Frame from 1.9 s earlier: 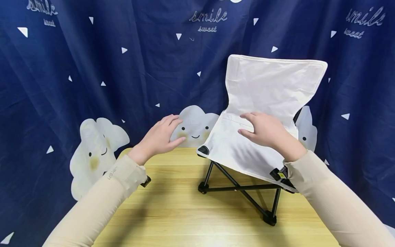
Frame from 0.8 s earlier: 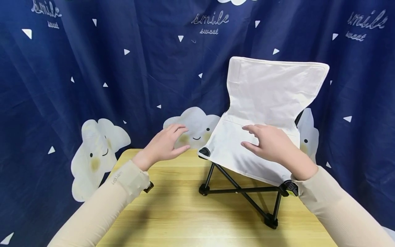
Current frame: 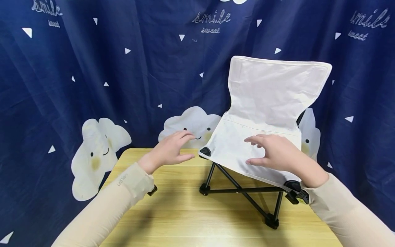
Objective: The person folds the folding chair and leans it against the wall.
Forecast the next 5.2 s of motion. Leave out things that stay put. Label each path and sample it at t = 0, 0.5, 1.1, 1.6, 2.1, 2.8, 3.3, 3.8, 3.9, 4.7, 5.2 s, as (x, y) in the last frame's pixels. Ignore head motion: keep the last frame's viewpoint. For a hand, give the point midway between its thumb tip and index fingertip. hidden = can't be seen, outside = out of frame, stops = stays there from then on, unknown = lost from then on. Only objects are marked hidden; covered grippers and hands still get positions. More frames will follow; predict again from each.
left hand: (194, 147) (196, 150) (200, 152) (203, 155) (204, 156) (205, 158) (205, 158) (205, 158) (205, 158) (203, 156) (203, 155)
right hand: (245, 152) (248, 158) (258, 165) (267, 170) (275, 175) (284, 182) (287, 187) (289, 193) stops

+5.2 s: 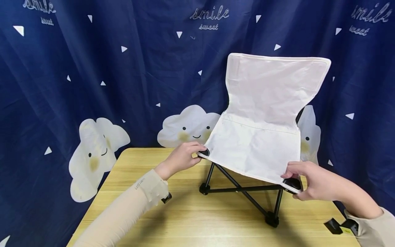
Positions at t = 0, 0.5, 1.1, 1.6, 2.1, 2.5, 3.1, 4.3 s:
white folding chair with black legs: (261, 128) (258, 127) (255, 127) stops
right hand: (290, 192) (285, 183) (282, 179) (280, 180) (286, 179) (288, 177) (289, 178) (286, 174)

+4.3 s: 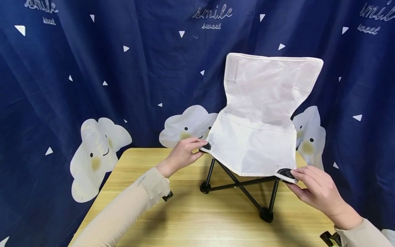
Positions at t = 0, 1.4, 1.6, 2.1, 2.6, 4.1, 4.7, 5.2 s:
white folding chair with black legs: (257, 128) (251, 128) (250, 128) (248, 128) (245, 128) (239, 128) (236, 128) (236, 128)
left hand: (205, 148) (205, 142) (206, 141) (206, 140) (206, 139) (207, 137) stops
right hand: (291, 178) (282, 166) (281, 164) (277, 159) (273, 156) (263, 148) (259, 145) (256, 143)

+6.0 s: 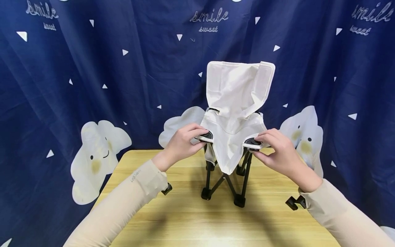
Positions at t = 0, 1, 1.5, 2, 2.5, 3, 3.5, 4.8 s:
white folding chair with black legs: (233, 128) (231, 127) (229, 127) (226, 127) (223, 126) (221, 126) stops
left hand: (206, 137) (206, 137) (208, 136) (210, 134) (213, 133) stops
right hand: (253, 145) (250, 143) (247, 140) (241, 137) (237, 136) (232, 133) (230, 132) (229, 133)

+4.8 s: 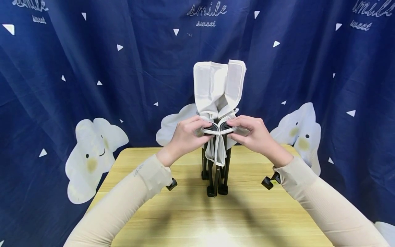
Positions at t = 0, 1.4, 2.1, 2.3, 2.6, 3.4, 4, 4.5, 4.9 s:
left hand: (211, 131) (200, 132) (196, 141) (196, 144) (196, 146) (196, 155) (196, 162) (198, 169) (199, 173)
right hand: (227, 131) (238, 131) (241, 139) (241, 142) (241, 145) (239, 152) (239, 158) (238, 163) (237, 167)

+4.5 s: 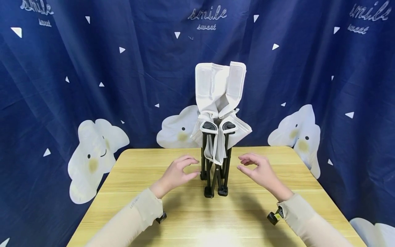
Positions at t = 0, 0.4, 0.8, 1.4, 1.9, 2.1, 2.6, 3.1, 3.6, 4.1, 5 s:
left hand: (198, 169) (199, 173) (199, 177) (200, 182) (200, 185) (201, 186) (204, 182) (207, 181) (208, 182) (211, 183) (212, 183)
right hand: (238, 163) (236, 167) (235, 171) (234, 178) (233, 181) (232, 181) (232, 180) (229, 176) (227, 175) (225, 175) (224, 173)

